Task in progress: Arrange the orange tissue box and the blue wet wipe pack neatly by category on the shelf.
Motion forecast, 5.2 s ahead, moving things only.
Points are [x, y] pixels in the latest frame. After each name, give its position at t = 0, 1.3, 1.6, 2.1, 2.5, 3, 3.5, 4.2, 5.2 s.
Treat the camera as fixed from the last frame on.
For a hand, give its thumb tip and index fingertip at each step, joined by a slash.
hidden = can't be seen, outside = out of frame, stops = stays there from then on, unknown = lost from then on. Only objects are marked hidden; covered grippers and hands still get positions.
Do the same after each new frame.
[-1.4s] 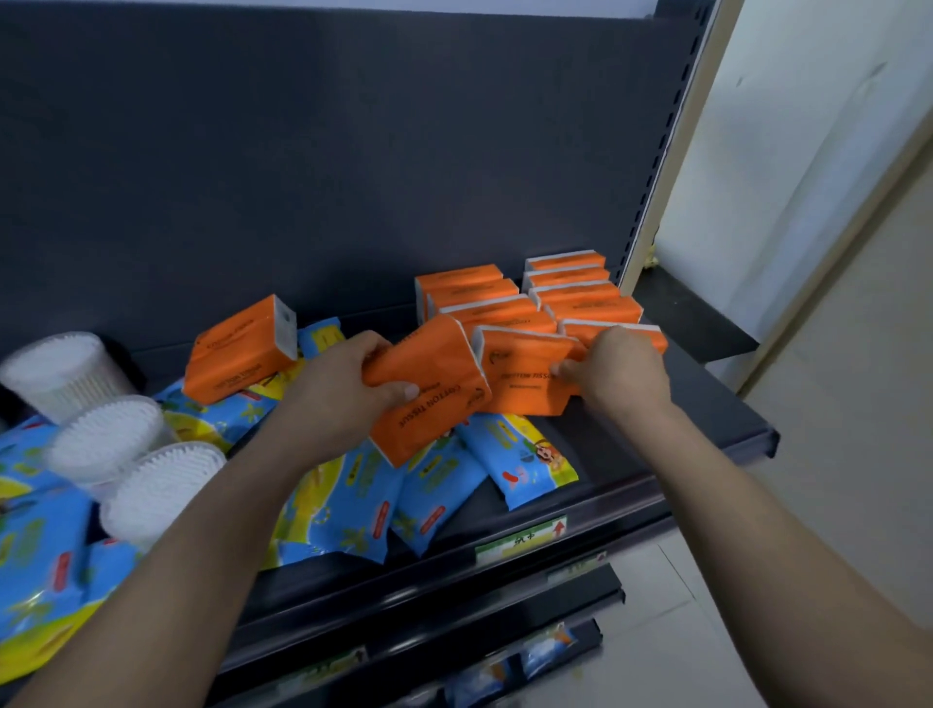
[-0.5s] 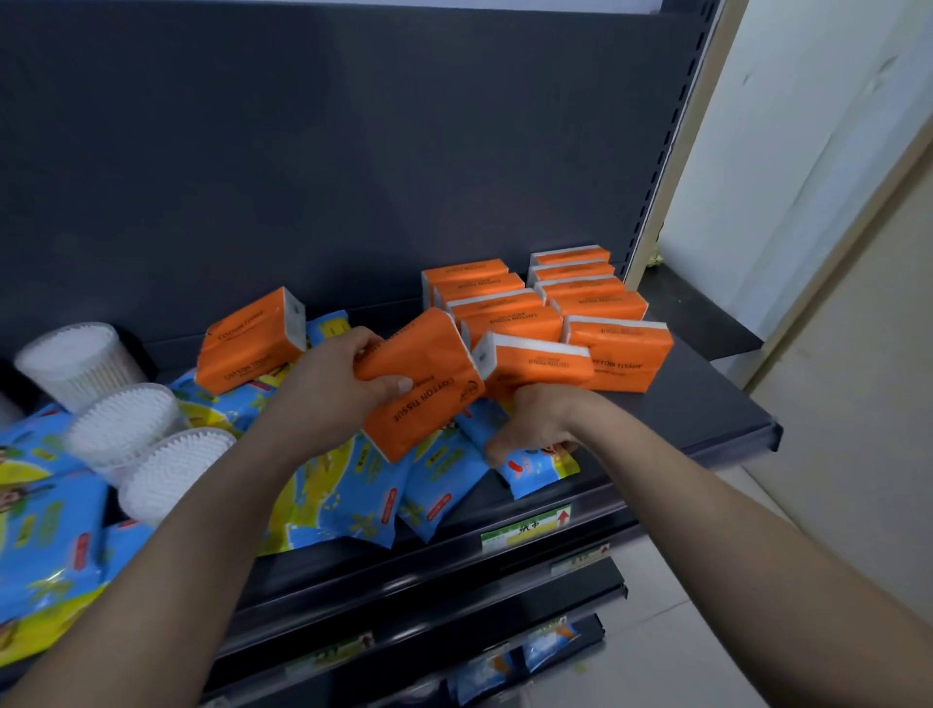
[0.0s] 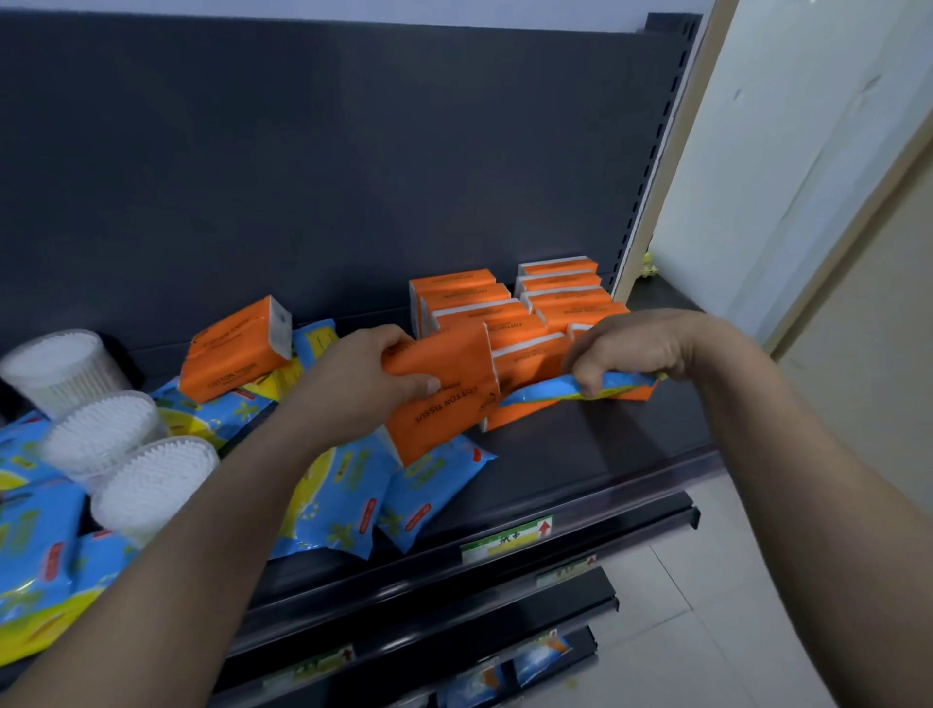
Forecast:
orange tissue box: [442, 390] [364, 321] [373, 314] [363, 307] [363, 307] [363, 307] [363, 307] hidden hidden
blue wet wipe pack: [571, 388] [493, 313] [459, 302] [421, 287] [384, 297] [343, 291] [180, 353] outside outside
blue wet wipe pack: hidden [328, 385] [328, 385] [328, 385] [329, 366] [243, 316] [81, 376] outside outside
left hand: [444, 372]/[428, 354] [330, 293]/[340, 273] [324, 279]/[344, 265] [326, 315]/[315, 304] [329, 404]/[318, 344] [180, 295]/[170, 315] outside outside outside
right hand: [581, 395]/[581, 394] [498, 307]/[482, 306] [459, 298]/[447, 282] [414, 279]/[412, 261] [379, 288]/[379, 273] [330, 283]/[336, 290] [113, 311]/[136, 335] outside outside

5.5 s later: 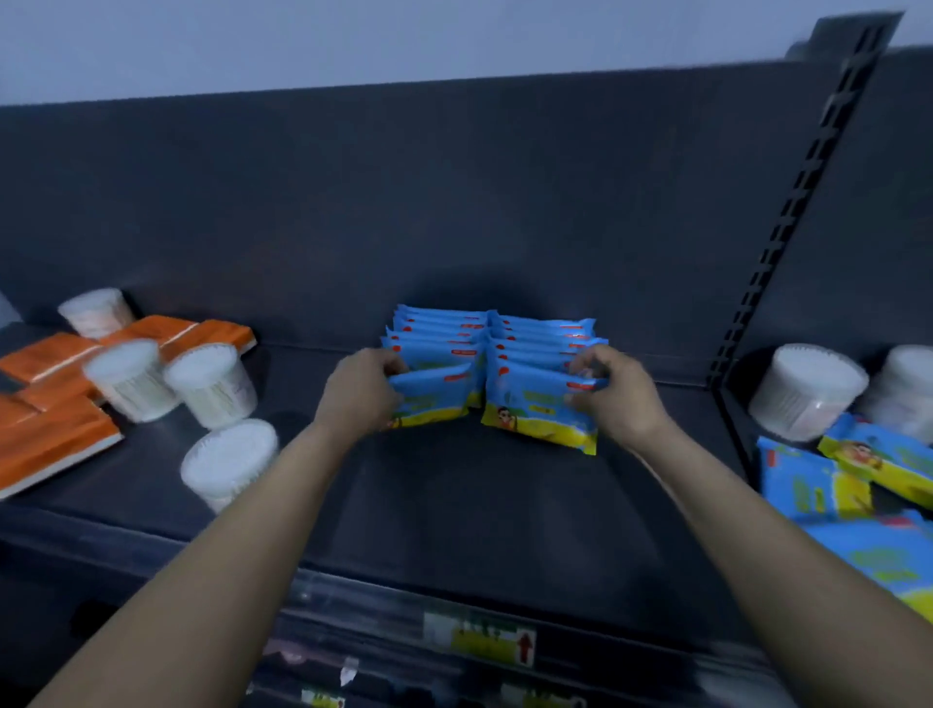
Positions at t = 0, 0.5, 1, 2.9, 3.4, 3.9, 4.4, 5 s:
blue wet wipe pack: [542, 406] [526, 393] [524, 393] hidden hidden hidden [532, 394] [532, 394]
blue wet wipe pack: [432, 396] [443, 385] [447, 385] hidden hidden hidden [420, 381] [420, 381]
orange tissue box: [51, 445] [51, 445] hidden [63, 445] [17, 426] outside [46, 341] [900, 595]
orange tissue box: [213, 337] [213, 337] [213, 337] [212, 347] [237, 357] [216, 327] [290, 286] outside
left hand: [386, 396]/[406, 378] [401, 372]/[404, 332] [410, 378]/[406, 326] [50, 453]/[38, 417] unknown
right hand: [570, 399]/[572, 373] [567, 397]/[559, 360] [546, 398]/[578, 354] [167, 338]/[191, 311] [182, 364]/[235, 335] [190, 326]/[202, 287] [249, 275]/[299, 243] outside

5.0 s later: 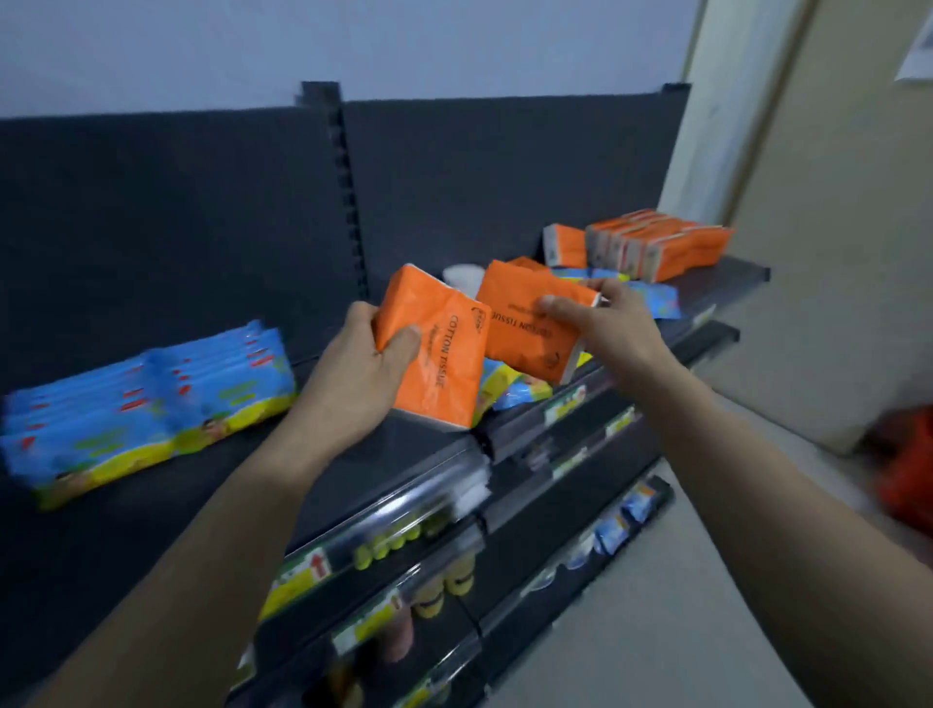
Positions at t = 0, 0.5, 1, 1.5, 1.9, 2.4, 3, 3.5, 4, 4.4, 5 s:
orange tissue box: [566, 245] [566, 245] [566, 245] [566, 245] [566, 245] hidden hidden [565, 213] [572, 210] [579, 203] [578, 204]
orange tissue box: [434, 346] [665, 290] [635, 212] [626, 201] [597, 212] [563, 226] [561, 235] [530, 245] [513, 250] stops
orange tissue box: [534, 320] [735, 289] [705, 225] [675, 202] [640, 197] [597, 225] [594, 228] [604, 213] [611, 210] [617, 204] [617, 203]
left hand: [414, 318]/[396, 319] [645, 276]/[620, 269] [619, 214]/[605, 205] [610, 204]/[593, 197] [579, 216]/[565, 203] [546, 225]/[534, 210] [546, 243]/[537, 222] [515, 245]/[501, 228] [563, 259]/[557, 244] [569, 278]/[561, 256] [563, 278]/[551, 257]
right hand: [535, 300]/[561, 291] [735, 297]/[769, 283] [709, 234]/[714, 210] [677, 219]/[677, 206] [629, 214]/[621, 199] [591, 235]/[574, 221] [582, 253]/[561, 229] [584, 238]/[560, 222] [590, 235]/[566, 218] [595, 232]/[573, 213] [592, 234]/[572, 214]

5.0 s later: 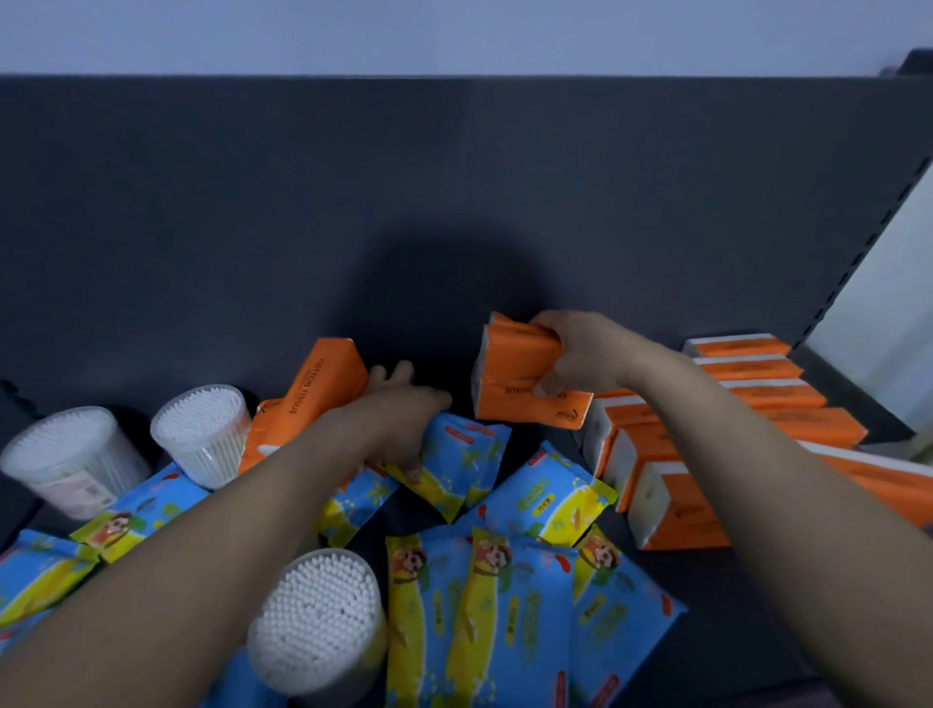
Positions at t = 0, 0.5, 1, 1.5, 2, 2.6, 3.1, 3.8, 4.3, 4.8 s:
orange tissue box: [518, 324] [475, 370] [504, 367] [516, 373] stops
orange tissue box: [529, 380] [504, 411] [510, 424] stops
blue wet wipe pack: [452, 460] [423, 422] [421, 413] [427, 419] [425, 404] [199, 387] outside outside outside outside
blue wet wipe pack: [548, 496] [548, 496] [548, 496] [525, 507] [540, 471] [372, 364] outside outside outside outside
left hand: [423, 470]/[450, 404] [388, 443]/[396, 401] [401, 440]/[394, 407] [398, 452]/[388, 412] [404, 441]/[385, 405] [202, 411]/[125, 413] outside outside outside outside
right hand: [534, 393]/[526, 331] [502, 428]/[485, 360] [545, 392]/[535, 368] [543, 534]/[494, 469] [529, 464]/[523, 437] [365, 354]/[373, 328] outside outside outside outside

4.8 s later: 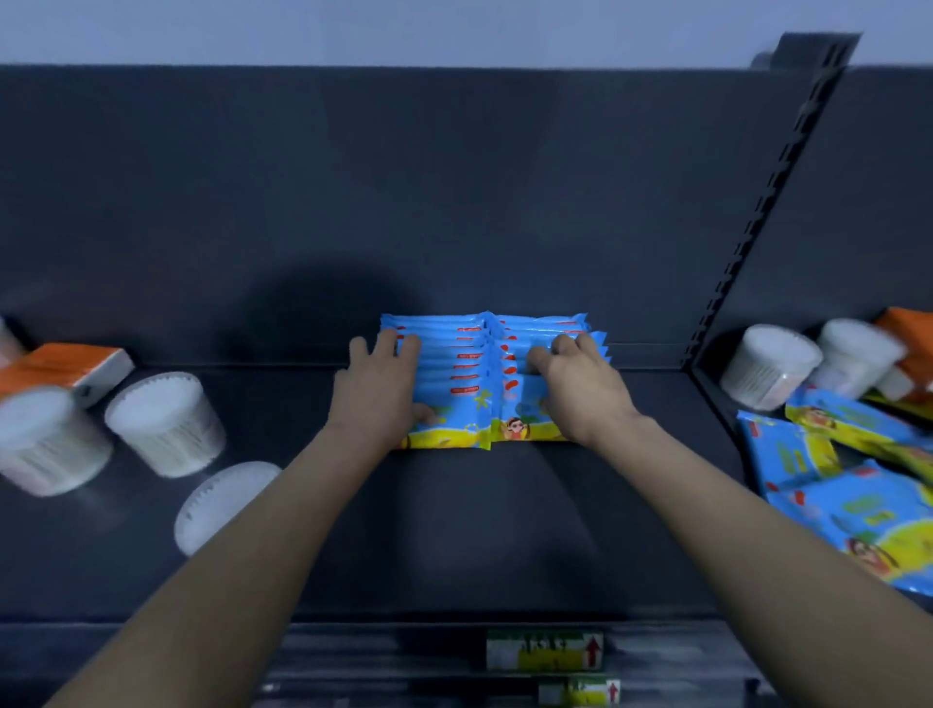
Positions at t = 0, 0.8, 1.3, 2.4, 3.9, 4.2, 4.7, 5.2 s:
blue wet wipe pack: [448, 415] [408, 410] [408, 410] [408, 410] hidden hidden hidden hidden
blue wet wipe pack: [534, 409] [570, 414] [570, 414] [570, 414] hidden hidden hidden hidden
blue wet wipe pack: [863, 526] [863, 526] [863, 526] [766, 432] [450, 430] [455, 431] [505, 445] [505, 445]
blue wet wipe pack: outside outside outside [897, 426] [529, 421] [533, 422] [554, 419] [554, 419]
left hand: [436, 411]/[413, 346] [593, 378]/[581, 365] outside [775, 429]/[741, 412] [420, 433]/[418, 389] [412, 452]/[418, 401] [886, 466]/[884, 447] outside
right hand: [554, 387]/[530, 354] [654, 405]/[646, 374] outside [917, 424]/[915, 410] [546, 405]/[539, 371] [561, 404]/[560, 365] outside outside

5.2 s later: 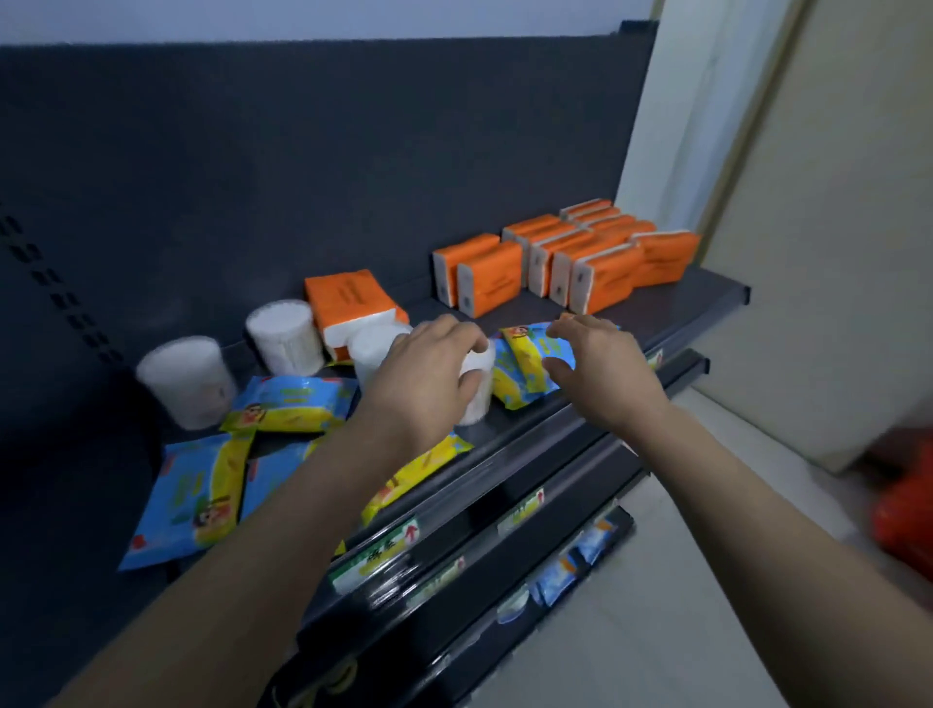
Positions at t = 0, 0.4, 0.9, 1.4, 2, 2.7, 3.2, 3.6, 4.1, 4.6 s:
blue wet wipe pack: [506, 380] [506, 380] [519, 367] [508, 383] [486, 244] [152, 419] outside outside outside outside
blue wet wipe pack: [536, 358] [545, 358] [556, 348] [598, 308] [554, 311] [306, 344] outside outside outside outside
left hand: [477, 362]/[482, 342] [517, 307]/[518, 293] [506, 328]/[505, 303] [506, 373]/[513, 345] [475, 243]/[450, 238] [151, 425]/[114, 437] outside outside outside outside
right hand: [546, 360]/[550, 329] [548, 344]/[577, 329] [550, 329]/[569, 324] [601, 292]/[596, 288] [560, 290]/[556, 288] [307, 327]/[309, 312] outside outside outside outside

